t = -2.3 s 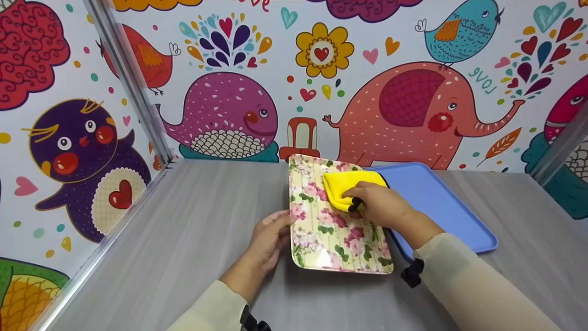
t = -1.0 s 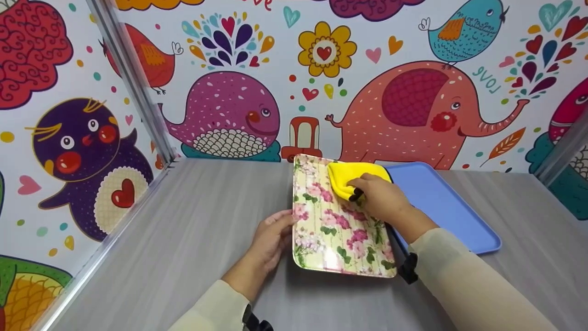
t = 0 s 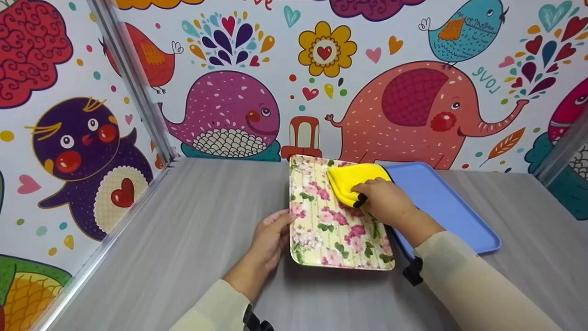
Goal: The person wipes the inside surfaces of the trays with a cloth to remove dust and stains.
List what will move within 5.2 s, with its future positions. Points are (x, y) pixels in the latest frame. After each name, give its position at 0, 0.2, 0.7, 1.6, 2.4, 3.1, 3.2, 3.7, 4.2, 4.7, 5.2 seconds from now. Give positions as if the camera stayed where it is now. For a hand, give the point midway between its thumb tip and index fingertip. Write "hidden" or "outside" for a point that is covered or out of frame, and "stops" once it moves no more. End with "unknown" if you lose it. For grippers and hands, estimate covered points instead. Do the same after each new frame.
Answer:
floral patterned tray: (337, 213) (337, 213) (337, 213) (334, 212) (333, 211) stops
yellow cloth: (356, 182) (356, 184) (357, 188) (360, 203) (362, 213) (363, 224) (364, 225) (364, 231) (362, 234) (354, 236) (343, 237)
right hand: (356, 205) (357, 206) (360, 209) (363, 226) (365, 237) (366, 249) (366, 250) (364, 256) (356, 260) (345, 260) (335, 263)

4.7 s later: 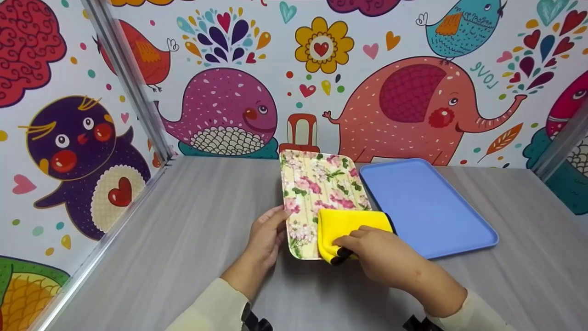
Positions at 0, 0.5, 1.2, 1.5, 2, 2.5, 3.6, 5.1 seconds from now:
floral patterned tray: (327, 205) (328, 205) (331, 205) (331, 205) (322, 203) (300, 200) (279, 197) (277, 199)
yellow cloth: (352, 233) (341, 234) (330, 235) (329, 235) (321, 230) (334, 231) (324, 254) (345, 249)
left hand: (290, 213) (290, 213) (293, 213) (292, 212) (285, 209) (266, 206) (243, 204) (272, 187)
right hand: (343, 257) (333, 260) (323, 263) (324, 261) (340, 235) (351, 220) (333, 241) (353, 234)

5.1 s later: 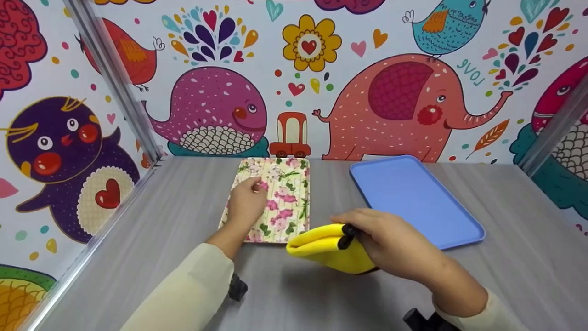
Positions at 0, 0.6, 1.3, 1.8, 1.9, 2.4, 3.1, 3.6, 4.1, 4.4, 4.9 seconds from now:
yellow cloth: (333, 247) (392, 197) (434, 184) (444, 184) (444, 183) (445, 182) (449, 181) (450, 181) (448, 182) (446, 182) (443, 183)
left hand: (262, 186) (324, 199) (366, 215) (373, 219) (374, 221) (378, 222) (375, 221) (370, 221) (367, 220) stops
right hand: (340, 232) (405, 185) (448, 170) (462, 171) (461, 171) (465, 169) (472, 169) (473, 167) (470, 168) (467, 169) (464, 168)

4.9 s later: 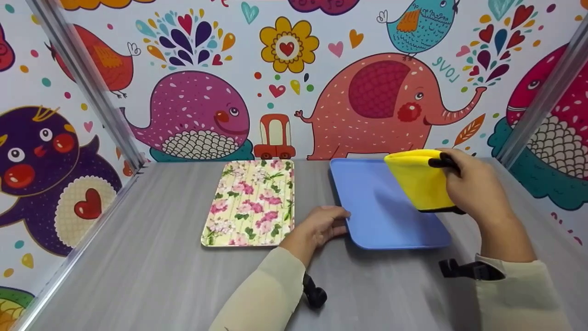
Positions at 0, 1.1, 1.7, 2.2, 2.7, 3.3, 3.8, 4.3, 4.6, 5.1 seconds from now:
yellow cloth: (422, 178) (385, 184) (359, 202) (361, 208) (360, 211) (353, 216) (353, 213) (352, 204) (350, 199) (349, 190)
blue plastic tray: (388, 202) (365, 202) (359, 202) (355, 198) (355, 198) (354, 198) (355, 200) (362, 205) (364, 206) (367, 208)
left hand: (349, 218) (325, 220) (320, 219) (317, 216) (318, 217) (317, 216) (320, 218) (325, 220) (327, 221) (331, 225)
right hand: (441, 163) (400, 173) (368, 202) (352, 232) (342, 242) (332, 245) (332, 241) (335, 232) (334, 227) (332, 217)

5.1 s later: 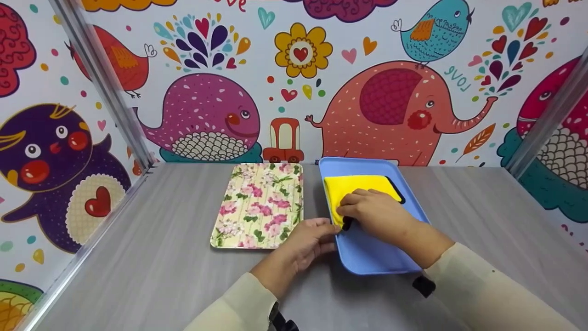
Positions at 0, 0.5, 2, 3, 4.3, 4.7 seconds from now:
yellow cloth: (360, 196) (361, 189) (367, 180) (386, 180) hidden hidden
blue plastic tray: (379, 214) (382, 217) (391, 226) (392, 228) (390, 225) (388, 223)
left hand: (341, 230) (346, 233) (354, 242) stops
right hand: (343, 222) (343, 215) (351, 199) (371, 196) unknown

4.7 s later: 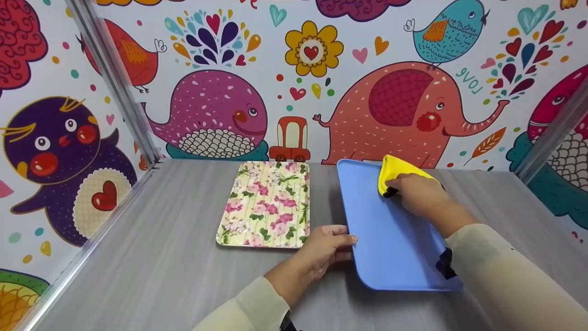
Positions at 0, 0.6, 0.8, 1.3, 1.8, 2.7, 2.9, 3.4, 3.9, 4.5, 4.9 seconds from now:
yellow cloth: hidden (394, 180) (386, 182) (372, 186) (368, 195) (380, 194) (384, 194) (386, 194) (382, 196) (372, 199) (367, 200)
blue plastic tray: (396, 225) (394, 225) (393, 226) (390, 225) (390, 225) (392, 224) (392, 225) (388, 222) (385, 220) (381, 215) (380, 212)
left hand: (360, 240) (360, 241) (360, 241) (359, 239) (358, 239) (358, 238) (357, 238) (355, 236) (354, 234) (352, 230) (351, 228)

